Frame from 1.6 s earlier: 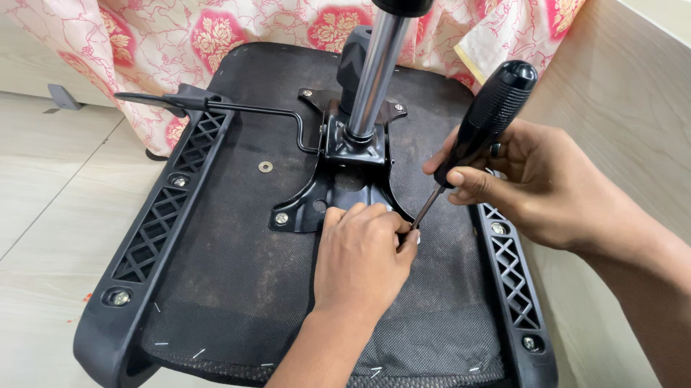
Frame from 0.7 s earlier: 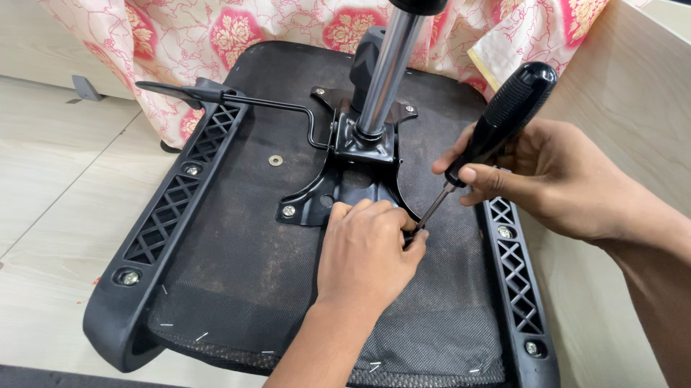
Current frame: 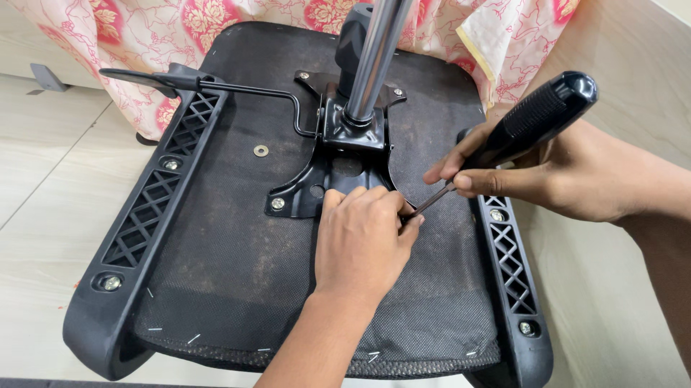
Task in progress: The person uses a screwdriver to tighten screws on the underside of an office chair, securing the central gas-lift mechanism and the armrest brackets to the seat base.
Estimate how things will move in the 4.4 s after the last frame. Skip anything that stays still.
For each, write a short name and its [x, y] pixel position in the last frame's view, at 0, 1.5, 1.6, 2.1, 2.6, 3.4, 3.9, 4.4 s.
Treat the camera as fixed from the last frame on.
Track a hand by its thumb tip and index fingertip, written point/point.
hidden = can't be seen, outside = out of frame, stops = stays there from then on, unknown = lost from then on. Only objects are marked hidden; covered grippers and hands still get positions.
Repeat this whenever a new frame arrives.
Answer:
black-handled screwdriver: [501, 145] [471, 129] [468, 131] [462, 129] [463, 127] [477, 129] [484, 130] [487, 132]
left hand: [420, 221]/[405, 221] [420, 220]/[402, 222] [419, 218]/[403, 225] [419, 220]/[403, 229] [417, 220]/[403, 227] [417, 223]/[399, 236] [419, 219]/[407, 223] [421, 225]/[401, 235]
right hand: [459, 186]/[444, 177] [443, 140]/[441, 135] [435, 141]/[443, 143] [428, 106]/[456, 152] [429, 108]/[463, 148] [442, 101]/[473, 150] [479, 76]/[486, 128] [471, 74]/[490, 139]

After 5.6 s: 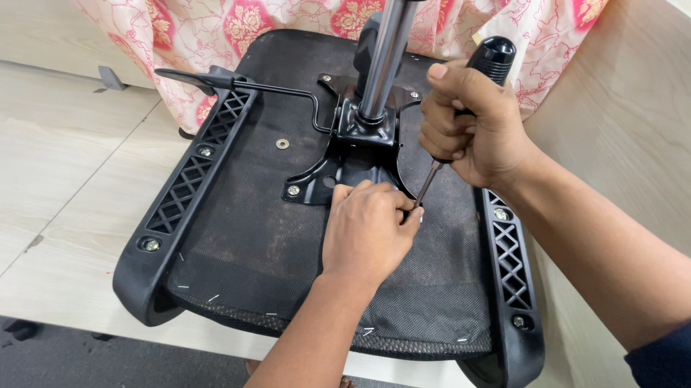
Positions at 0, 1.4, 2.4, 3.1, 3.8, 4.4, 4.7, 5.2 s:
black-handled screwdriver: [459, 122] [461, 128] [468, 125] [436, 129] [440, 123] [441, 132] [449, 129] [441, 129]
left hand: [422, 214]/[411, 215] [419, 213]/[408, 207] [419, 213]/[409, 208] [413, 213]/[403, 207] stops
right hand: [443, 66]/[470, 109] [448, 60]/[475, 106] [456, 47]/[476, 97] [408, 93]/[449, 125] [430, 65]/[434, 95] [418, 73]/[449, 115] [428, 64]/[452, 106] [419, 74]/[444, 114]

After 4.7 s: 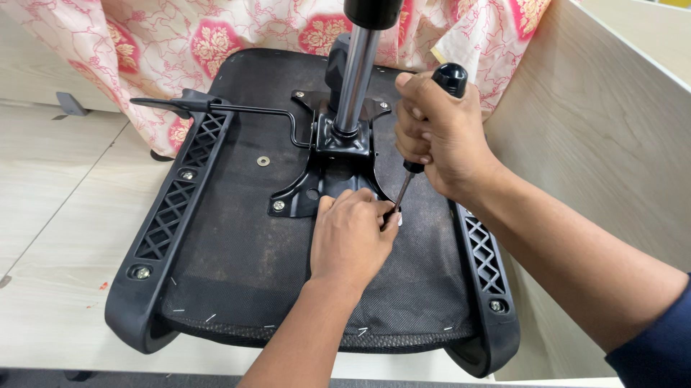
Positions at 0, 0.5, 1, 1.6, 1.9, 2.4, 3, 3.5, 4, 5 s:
black-handled screwdriver: [428, 136] [421, 136] [426, 139] [448, 142] [449, 141] [435, 144] [434, 140] [419, 146] [429, 144] [448, 143]
left hand: [398, 216]/[391, 213] [400, 217]/[394, 213] [401, 218]/[394, 216] [402, 220]/[393, 213] [402, 221]/[395, 213] [402, 218]/[385, 235] [397, 218]/[391, 217] [397, 217]/[388, 216] [397, 217]/[386, 224] [400, 220]/[392, 216]
right hand: [405, 80]/[429, 116] [398, 90]/[422, 123] [397, 93]/[425, 123] [448, 87]/[450, 121] [446, 75]/[452, 121] [410, 77]/[429, 118] [424, 81]/[437, 120] [392, 88]/[418, 131] [405, 83]/[427, 123] [456, 58]/[460, 107]

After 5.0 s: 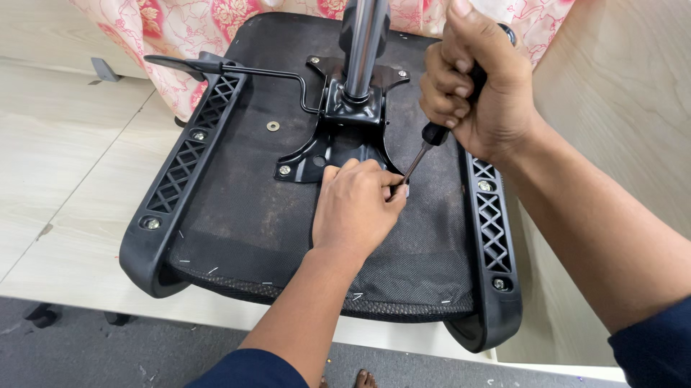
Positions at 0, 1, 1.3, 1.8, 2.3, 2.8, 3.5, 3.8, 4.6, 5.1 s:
black-handled screwdriver: [456, 105] [458, 111] [464, 119] [518, 172] [472, 162] [395, 134] [339, 115] [326, 110] [320, 95] [286, 88]
left hand: [406, 192]/[398, 188] [408, 191]/[396, 193] [406, 195]/[397, 194] [385, 212]/[380, 194] [306, 190]/[293, 180] [290, 181]/[288, 179] [287, 184]/[284, 179] [277, 181]/[279, 175] [279, 176]/[277, 171] [285, 176]/[277, 175]
right hand: [467, 5]/[472, 65] [451, 29]/[470, 81] [473, 23]/[474, 82] [541, 109]/[533, 163] [509, 85]/[503, 132] [422, 62]/[425, 101] [351, 40]/[358, 78] [340, 32]/[348, 69] [324, 17]/[335, 51] [268, 23]/[290, 54]

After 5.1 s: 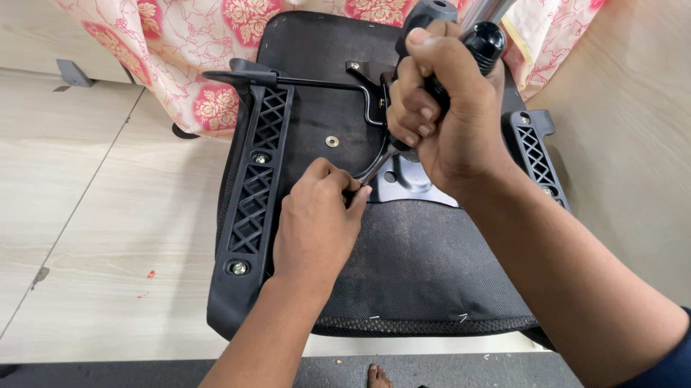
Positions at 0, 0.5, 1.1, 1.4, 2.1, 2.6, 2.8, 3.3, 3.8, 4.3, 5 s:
black-handled screwdriver: [428, 108] [414, 112] [409, 104] [413, 101] [408, 102] [416, 94] [427, 97] [413, 96] [429, 99] [403, 108] [405, 103]
right hand: [420, 39]/[437, 72] [385, 87]/[423, 115] [380, 21]/[403, 85] [402, 106]/[394, 42] [392, 99]/[397, 68] [404, 110]/[411, 82] [414, 118]/[419, 84] [397, 136]/[389, 106] [405, 135]/[403, 116] [400, 145]/[381, 123] [393, 137]/[384, 115]

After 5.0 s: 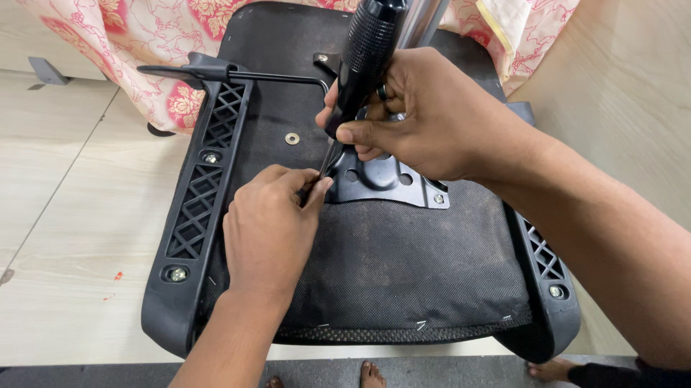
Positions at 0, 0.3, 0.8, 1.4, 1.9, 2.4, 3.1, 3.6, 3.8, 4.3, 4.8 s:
black-handled screwdriver: [352, 95] [344, 90] [346, 105] [353, 91] [420, 124] [481, 138] [487, 150] [503, 148] [505, 148] [537, 138] [540, 175]
left hand: [327, 183]/[314, 182] [326, 183]/[313, 182] [323, 184]/[314, 180] [329, 184]/[319, 182] [337, 182]/[328, 170] [379, 178]/[373, 174] [403, 185]/[400, 173] [431, 210]/[431, 200] [455, 217]/[456, 204] [504, 210]/[502, 190] [552, 235]/[521, 197]
right hand: [340, 133]/[331, 108] [330, 134]/[332, 109] [318, 155]/[337, 126] [339, 127]/[327, 98] [416, 123]/[409, 115] [490, 129]/[487, 120] [495, 136]/[492, 135] [498, 130]/[492, 143] [504, 131]/[490, 137] [538, 129]/[522, 147] [533, 165]/[522, 179]

